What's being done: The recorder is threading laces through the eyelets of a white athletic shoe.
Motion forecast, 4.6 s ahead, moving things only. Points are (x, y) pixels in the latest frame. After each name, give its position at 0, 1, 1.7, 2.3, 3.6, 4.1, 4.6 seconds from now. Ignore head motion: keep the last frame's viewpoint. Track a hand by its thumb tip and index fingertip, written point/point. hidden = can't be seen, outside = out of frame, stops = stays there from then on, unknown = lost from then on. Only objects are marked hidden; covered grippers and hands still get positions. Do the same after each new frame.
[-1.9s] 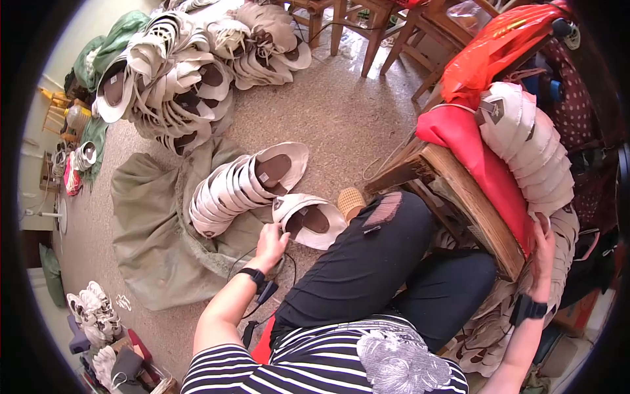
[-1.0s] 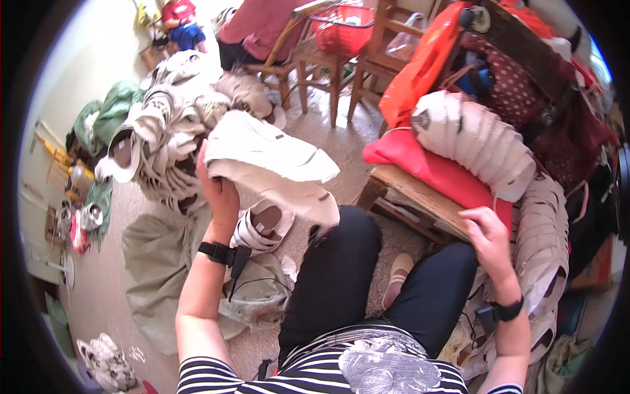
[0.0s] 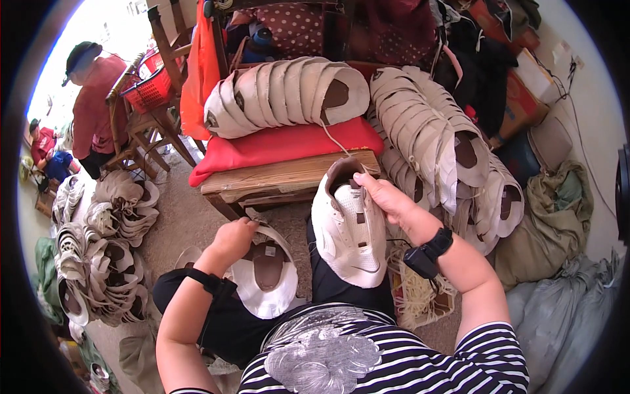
white athletic shoe upper: (349, 225) (344, 240) (334, 238) (342, 235) (348, 223) (348, 223) (346, 229)
white athletic shoe upper: (264, 271) (297, 230) stops
white shoelace: hidden hidden hidden (424, 267) (339, 253) (359, 233) (355, 244)
left hand: (247, 233)/(253, 225) (326, 196)/(323, 188) (316, 197)/(307, 192) (320, 203)/(315, 190) (333, 260)/(329, 269) (328, 253)/(333, 246) (336, 256)/(348, 242)
right hand: (357, 174)/(347, 191) (352, 187)/(341, 199) (418, 259)/(420, 258) (425, 255)/(423, 257) (344, 259)/(343, 248) (367, 236)/(369, 232) (363, 246)/(366, 240)

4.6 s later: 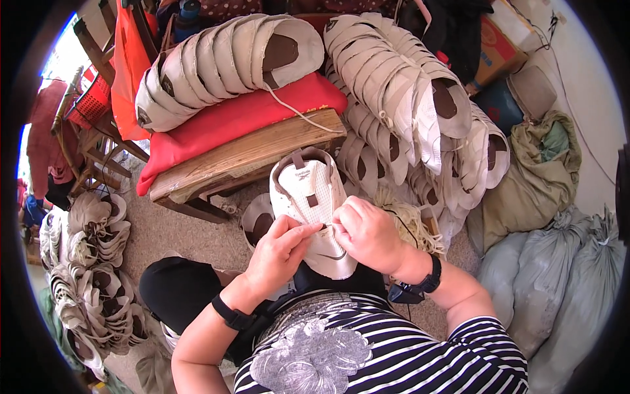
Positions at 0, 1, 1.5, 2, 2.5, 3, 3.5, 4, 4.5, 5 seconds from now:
white shoelace: (328, 227) (325, 229) (324, 229) (322, 230) (318, 230) (304, 228) (297, 234) (323, 224) stops
left hand: (308, 243)/(319, 227) (301, 253)/(320, 228) (299, 256)/(318, 229) (306, 252)/(318, 231) (313, 242)/(313, 232) (244, 235)/(243, 228) (87, 269)/(90, 267) (201, 238)/(207, 226) (297, 233)/(300, 237) (304, 228)/(299, 233)
right hand: (338, 228)/(339, 220) (333, 231)/(337, 224) (330, 226)/(332, 225) (327, 232)/(331, 230) (325, 227)/(327, 225) (332, 230)/(331, 226) (408, 213)/(409, 216) (471, 217)/(468, 214) (357, 201)/(351, 196) (344, 213)/(343, 221)

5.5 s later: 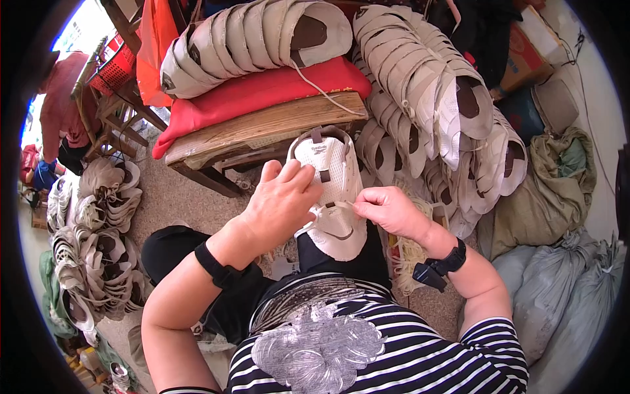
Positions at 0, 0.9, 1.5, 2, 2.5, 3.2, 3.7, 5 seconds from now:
white shoelace: (333, 206) (342, 201) (340, 200) (340, 199) (339, 195) (319, 205) (316, 165) (313, 169)
left hand: (308, 216)/(314, 198) (333, 193)/(325, 190) (330, 187)/(330, 182) (327, 185)/(326, 181) (332, 166)/(330, 164) (304, 161)/(302, 145) (304, 163)/(322, 153) (260, 49)/(293, 86)
right hand: (355, 206)/(357, 215) (357, 209)/(360, 198) (359, 206)/(362, 190) (342, 176)/(345, 186) (354, 141)/(350, 148) (327, 165)/(323, 157) (336, 37)/(324, 31) (341, 253)/(335, 243)

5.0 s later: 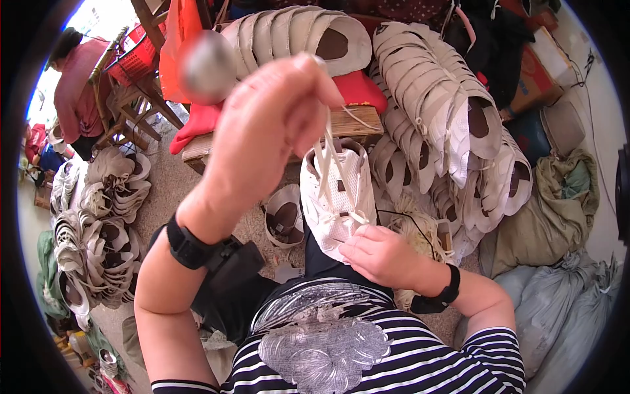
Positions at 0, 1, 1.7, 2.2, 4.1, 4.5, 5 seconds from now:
white athletic shoe upper: (338, 200) (341, 201) (341, 201) (341, 202) (342, 202) (330, 219) (337, 202)
white shoelace: (333, 177) (340, 202) (346, 204) (345, 210) (347, 208) (335, 170) (333, 174)
left hand: (300, 63)/(327, 101) (138, 187)/(139, 185) (228, 180)/(241, 174) (320, 206)/(324, 218) (329, 202)/(322, 203) (356, 189)/(347, 188) (326, 141)/(347, 169)
right hand: (349, 261)/(344, 250) (433, 138)/(424, 132) (464, 150)/(460, 140) (371, 200)/(372, 206) (355, 196)/(363, 196) (355, 195)/(362, 199) (398, 58)/(375, 90)

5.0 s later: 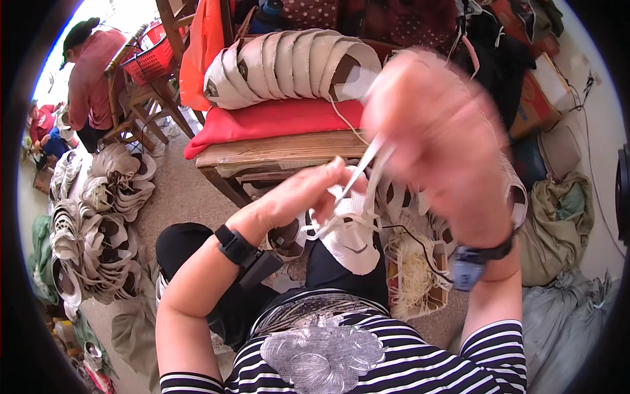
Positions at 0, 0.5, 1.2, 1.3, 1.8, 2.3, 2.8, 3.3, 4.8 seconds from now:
white shoelace: (352, 192) (362, 189) (352, 211) (352, 211) (367, 169) (346, 219) (371, 197) (363, 211) (349, 216)
left hand: (342, 161)/(358, 188) (354, 167)/(334, 209) (327, 162)/(320, 206) (330, 162)/(322, 206) (409, 171)/(381, 225) (365, 132)/(358, 184) (369, 136)/(367, 179) (381, 127)/(378, 179) (261, 203)/(256, 188)
right hand: (429, 102)/(406, 125) (381, 213)/(377, 197) (367, 213)/(368, 207) (366, 216)/(367, 210) (366, 223)/(370, 208) (342, 227)/(349, 219) (341, 220)/(345, 216) (341, 233)/(344, 219) (448, 188)/(441, 188)

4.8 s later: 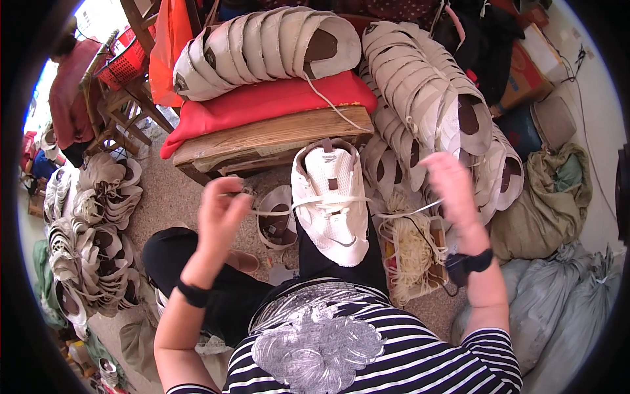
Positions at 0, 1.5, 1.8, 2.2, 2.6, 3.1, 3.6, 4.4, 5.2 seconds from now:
white shoelace: (333, 200) (316, 202) (328, 202) (331, 204) (332, 204) (335, 206) (338, 207) (332, 206) (330, 207)
left hand: (241, 197)/(235, 182) (132, 193)/(137, 187) (273, 197)/(278, 194) (308, 206)/(304, 209) (309, 202)/(304, 197) (309, 207)/(308, 198) (314, 210)/(313, 200) (301, 208)/(302, 199) (305, 202)/(308, 188)
right hand: (436, 162)/(429, 162) (361, 195)/(364, 187) (339, 179)/(343, 181) (348, 181)/(346, 177) (343, 189)/(342, 177) (343, 184)/(338, 173) (341, 184)/(336, 172) stops

